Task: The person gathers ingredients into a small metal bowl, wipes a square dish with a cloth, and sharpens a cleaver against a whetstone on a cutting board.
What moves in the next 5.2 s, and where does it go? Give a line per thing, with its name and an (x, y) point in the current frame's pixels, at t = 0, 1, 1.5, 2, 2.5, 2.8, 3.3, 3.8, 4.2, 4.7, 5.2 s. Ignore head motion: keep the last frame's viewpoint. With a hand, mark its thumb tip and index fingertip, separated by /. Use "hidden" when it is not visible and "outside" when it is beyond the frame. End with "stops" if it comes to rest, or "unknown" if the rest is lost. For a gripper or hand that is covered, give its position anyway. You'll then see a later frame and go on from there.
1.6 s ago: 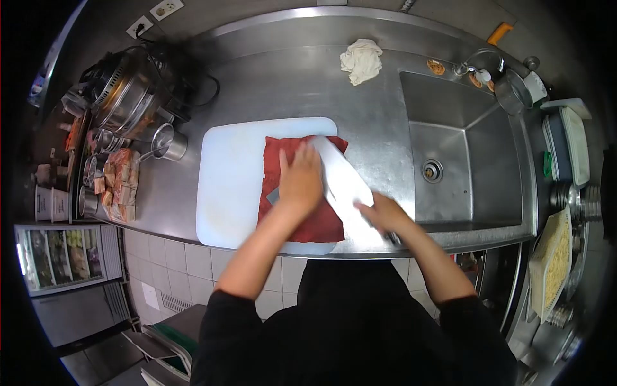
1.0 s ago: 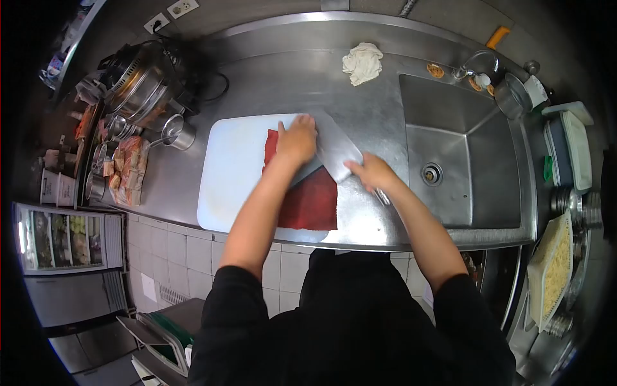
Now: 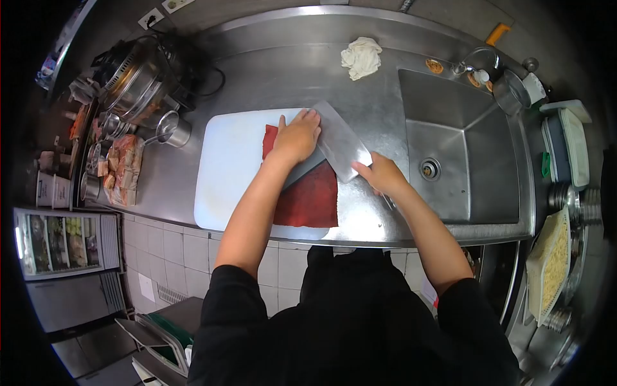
steel cleaver: (343, 147) (340, 150) (336, 142) (325, 124) (321, 112) (348, 160) (420, 150) (302, 150) (310, 157) (309, 159) (313, 163)
left hand: (316, 129)/(317, 116) (310, 133)/(310, 119) (307, 127)/(307, 112) (300, 105)/(299, 94) (296, 95)/(296, 86) (322, 144)/(320, 128) (330, 195)/(327, 170) (288, 146)/(277, 127) (308, 159)/(295, 133) (308, 162)/(295, 136) (312, 167)/(300, 140)
right hand: (353, 169)/(370, 170) (350, 168)/(365, 165) (343, 159)/(359, 157) (330, 137)/(346, 140) (325, 127)/(340, 132) (358, 179)/(371, 180) (431, 211)/(425, 192) (306, 174)/(319, 156) (315, 188)/(328, 165) (315, 191)/(329, 169) (320, 196)/(334, 173)

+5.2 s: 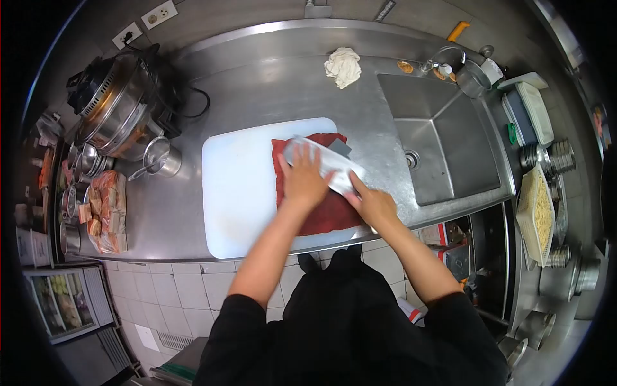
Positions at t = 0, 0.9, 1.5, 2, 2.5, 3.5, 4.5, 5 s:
steel cleaver: (333, 168) (356, 192) (361, 195) (349, 191) (352, 192) stops
left hand: (332, 172)/(315, 148) (360, 198)/(344, 172) (363, 204)/(346, 178) (351, 199)/(336, 172) (357, 203)/(344, 175) (360, 199)/(345, 170) (360, 200)/(345, 172) (362, 205)/(346, 177)
right hand: (346, 197)/(353, 174) (371, 225)/(377, 200) (370, 223)/(376, 198) (361, 218)/(366, 195) (368, 228)/(373, 203) (370, 219)/(373, 194) (369, 220)/(372, 194) (374, 226)/(376, 200)

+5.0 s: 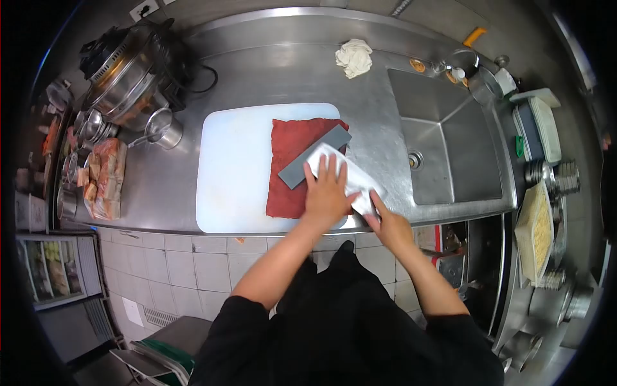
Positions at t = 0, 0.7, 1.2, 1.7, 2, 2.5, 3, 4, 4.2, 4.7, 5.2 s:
steel cleaver: (352, 180) (334, 150) (328, 141) (327, 142) (352, 178) (334, 165) (337, 168) (331, 159) (314, 136) (320, 141) (328, 154)
left hand: (356, 194)/(343, 163) (336, 153)/(318, 128) (329, 148)/(312, 120) (328, 147)/(309, 121) (361, 194)/(346, 161) (338, 176)/(320, 146) (344, 179)/(323, 149) (339, 168)/(317, 140) (319, 139)/(297, 118) (323, 145)/(300, 122) (335, 161)/(313, 135)
right hand: (366, 217)/(371, 191) (345, 179)/(351, 156) (339, 170)/(344, 147) (338, 169)/(343, 147) (368, 215)/(374, 190) (345, 193)/(349, 168) (351, 200)/(356, 176) (345, 191)/(350, 167) (328, 161)/(333, 140) (333, 168)/(337, 145) (344, 184)/(348, 161)

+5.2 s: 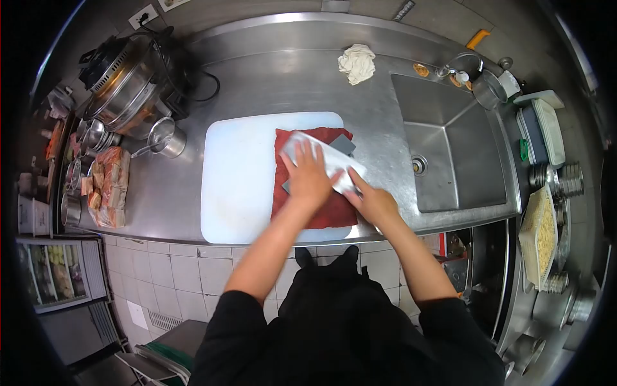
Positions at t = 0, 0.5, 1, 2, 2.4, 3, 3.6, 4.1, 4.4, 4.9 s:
steel cleaver: (332, 165) (340, 173) (343, 177) (342, 179) (354, 182) (360, 193) (342, 163) (338, 159) (358, 190) (359, 189)
left hand: (339, 172)/(317, 146) (347, 181)/(325, 153) (354, 189)/(332, 160) (354, 190)/(331, 161) (365, 195)/(346, 164) (373, 206)/(352, 174) (350, 170)/(327, 141) (345, 163)/(321, 136) (370, 201)/(350, 169) (372, 204)/(352, 171)
right hand: (348, 196)/(352, 172) (354, 207)/(359, 182) (356, 210)/(362, 184) (358, 213)/(364, 189) (370, 220)/(376, 194) (375, 225)/(380, 198) (356, 194)/(361, 169) (351, 187)/(356, 163) (376, 224)/(381, 196) (373, 219)/(378, 192)

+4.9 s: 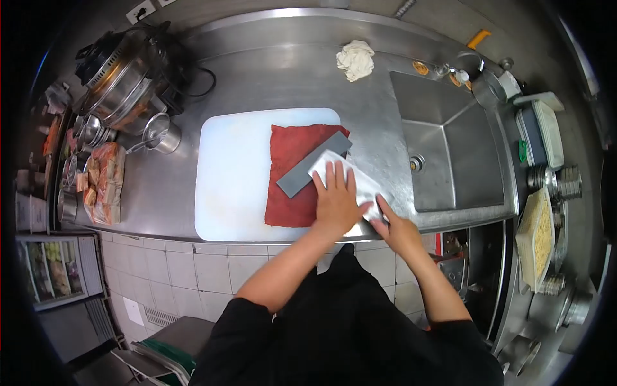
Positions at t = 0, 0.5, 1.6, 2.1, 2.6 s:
steel cleaver: (355, 187) (355, 187) (384, 174) (339, 126) (355, 155)
left hand: (368, 203)/(348, 169) (368, 203)/(348, 170) (335, 137)/(315, 114) (318, 109)/(307, 98) (333, 140)/(320, 126)
right hand: (369, 218)/(375, 191) (371, 224)/(377, 197) (404, 202)/(401, 204) (350, 139)/(358, 148) (369, 171)/(372, 171)

